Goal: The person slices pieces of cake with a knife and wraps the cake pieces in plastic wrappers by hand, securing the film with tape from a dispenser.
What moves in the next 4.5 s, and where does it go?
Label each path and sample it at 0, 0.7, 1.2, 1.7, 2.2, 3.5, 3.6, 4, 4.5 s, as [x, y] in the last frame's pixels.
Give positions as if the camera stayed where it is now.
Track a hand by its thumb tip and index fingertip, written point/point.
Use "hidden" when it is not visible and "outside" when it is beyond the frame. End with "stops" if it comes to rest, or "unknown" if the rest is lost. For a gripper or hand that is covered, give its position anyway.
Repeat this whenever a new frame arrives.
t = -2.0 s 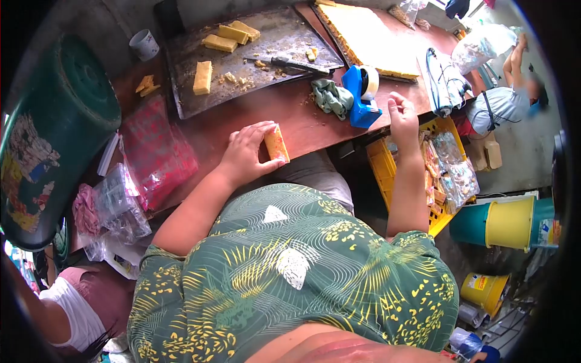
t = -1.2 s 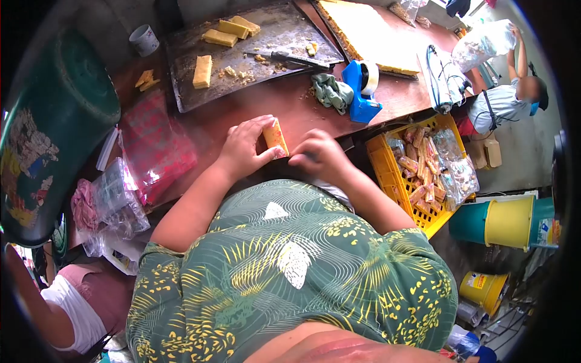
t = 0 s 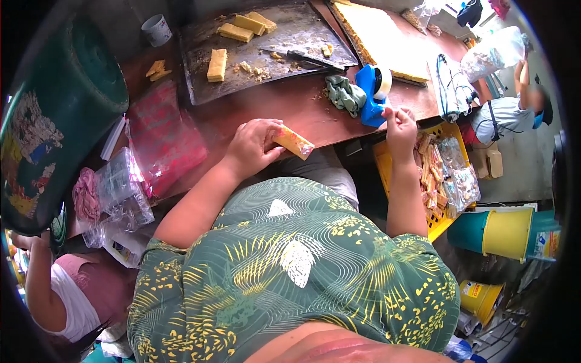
plastic-wrapped cake slice: [293, 142] [293, 147] [406, 142] hidden hidden hidden hidden hidden hidden
yellow cake slice: [235, 33] [235, 33] [235, 33] [235, 33] [227, 32] [319, 90] stops
clear red-printed plastic wrapper: hidden hidden hidden hidden hidden hidden [168, 132] [166, 134] [237, 115]
left hand: [279, 148]/[277, 131] [284, 157]/[286, 141] [275, 145]/[273, 129] [260, 133]/[260, 128] [259, 133]/[258, 128] [177, 137]/[169, 141] [177, 135]/[170, 141] [170, 138]/[169, 140] [258, 124]/[259, 112]
right hand: [385, 109]/[385, 115] [299, 153]/[311, 149] [412, 146]/[417, 140] [266, 62]/[264, 48] [240, 37]/[236, 28] [320, 105]/[323, 87] [319, 106]/[323, 89] [317, 108]/[320, 89] [323, 102]/[324, 86]

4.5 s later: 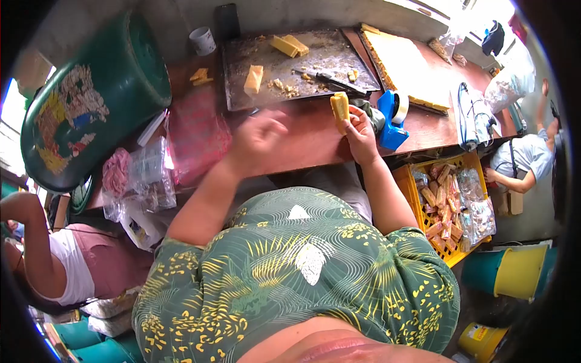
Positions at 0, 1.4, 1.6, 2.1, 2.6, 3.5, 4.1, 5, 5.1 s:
yellow cake slice: [340, 111] [280, 136] [282, 137] [296, 141] [296, 141] [303, 148] [299, 149] [294, 150] [294, 151]
clear red-printed plastic wrapper: [265, 123] [287, 134] [288, 134] [293, 142] [296, 153] [300, 147] [299, 144] [297, 152] [298, 153]
left hand: [282, 132]/[284, 122] [278, 164]/[263, 138] [278, 163]/[263, 137] [272, 130]/[270, 121] [278, 126]/[271, 121] [296, 150]/[301, 118] [275, 144]/[276, 136] [274, 151]/[270, 149] [273, 157]/[274, 154]
right hand: [344, 121]/[346, 107] [298, 147]/[293, 128] [299, 151]/[293, 129] [322, 170]/[315, 155] [318, 179]/[316, 174] [307, 152]/[309, 148] [321, 141]/[322, 138] [323, 150]/[324, 146] [326, 154]/[322, 152]

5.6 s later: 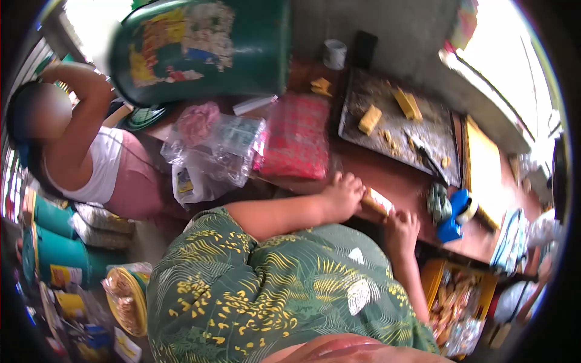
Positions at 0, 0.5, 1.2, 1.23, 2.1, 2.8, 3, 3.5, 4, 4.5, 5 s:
yellow cake slice: [377, 202] [384, 202] [378, 211] [378, 210] [393, 211] stops
left hand: [359, 209]/[363, 189] [384, 198]/[390, 184] [380, 226]/[391, 195] [380, 226]/[391, 195] [382, 221]/[393, 195] [380, 221]/[392, 195] unknown
right hand: [384, 222]/[392, 211] [385, 220]/[386, 212] [468, 234]/[473, 228] [466, 233]/[468, 228] [451, 237]/[452, 236] [471, 215]/[475, 204] [470, 208]/[472, 199] [476, 195]/[478, 197] [465, 224]/[474, 210] [468, 216]/[474, 209] [468, 215]/[473, 214]

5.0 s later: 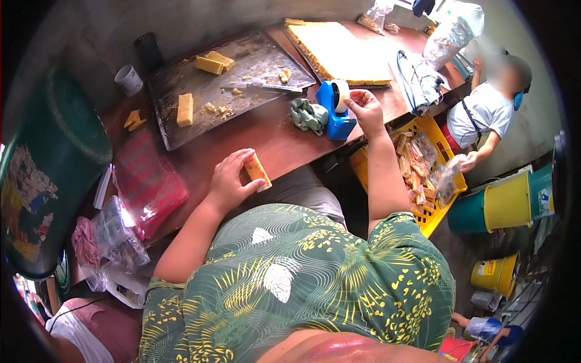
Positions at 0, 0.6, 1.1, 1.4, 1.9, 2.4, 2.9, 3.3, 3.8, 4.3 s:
left hand: [262, 183]/[252, 153] [261, 183]/[251, 153] [260, 181]/[251, 152] [262, 182]/[251, 153] [261, 183]/[249, 154] [261, 183]/[249, 154] [257, 181]/[247, 154] [247, 178]/[246, 153] [244, 180]/[242, 157] [78, 239]/[67, 233]
right hand: [345, 99]/[349, 93] [350, 113]/[352, 111] [348, 141]/[352, 139] [341, 146]/[342, 142] [346, 130]/[347, 129] [347, 132]/[347, 139] [316, 164]/[318, 163] [264, 186]/[263, 173] [250, 187]/[248, 161] [250, 191]/[237, 164]

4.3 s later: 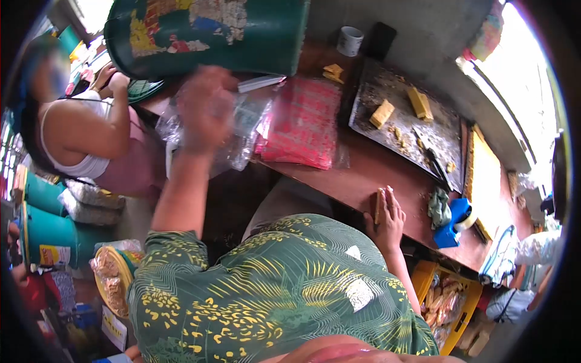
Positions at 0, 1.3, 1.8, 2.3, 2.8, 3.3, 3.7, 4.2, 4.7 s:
yellow cake slice: [379, 206] [384, 204] [383, 200] [383, 200] [387, 204] [391, 208] [392, 207] [396, 212] [388, 209]
clear red-printed plastic wrapper: [379, 206] [384, 204] [383, 200] [383, 200] [387, 204] [391, 208] [392, 207] [396, 212] [388, 209]
left hand: [229, 92]/[226, 76] [155, 96]/[143, 85] [143, 126]/[132, 117] [118, 101]/[106, 96] [393, 189]/[408, 171] [377, 202]/[392, 190] [380, 201]/[393, 190] [383, 208]/[398, 198] [375, 211]/[388, 198]
right hand: [367, 215]/[383, 190] [368, 217]/[384, 193] [367, 214]/[380, 194] [368, 215]/[381, 194] [375, 217]/[383, 197] [449, 227]/[465, 220] [462, 230]/[453, 229] [430, 236]/[426, 239] [391, 214]/[399, 224]

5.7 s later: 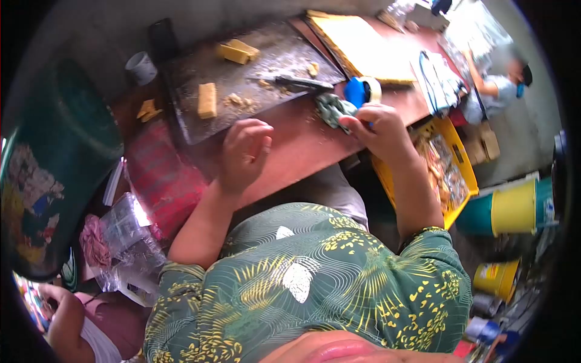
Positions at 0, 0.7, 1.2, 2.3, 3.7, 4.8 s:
yellow cake slice: [233, 54] [229, 49] [322, 107] [309, 118] [265, 160] [272, 162]
clear red-printed plastic wrapper: hidden hidden hidden [171, 170] [262, 158] [270, 155]
left hand: [267, 139]/[270, 131] [265, 143]/[266, 137] [230, 137]/[228, 133] [161, 172]/[160, 173] [241, 150]/[225, 126] [260, 164]/[261, 136]
right hand: [345, 122]/[355, 122] [232, 54]/[231, 34] [332, 104]/[321, 96] [310, 131]/[308, 110] [296, 185]/[286, 159] [281, 156]/[283, 150]

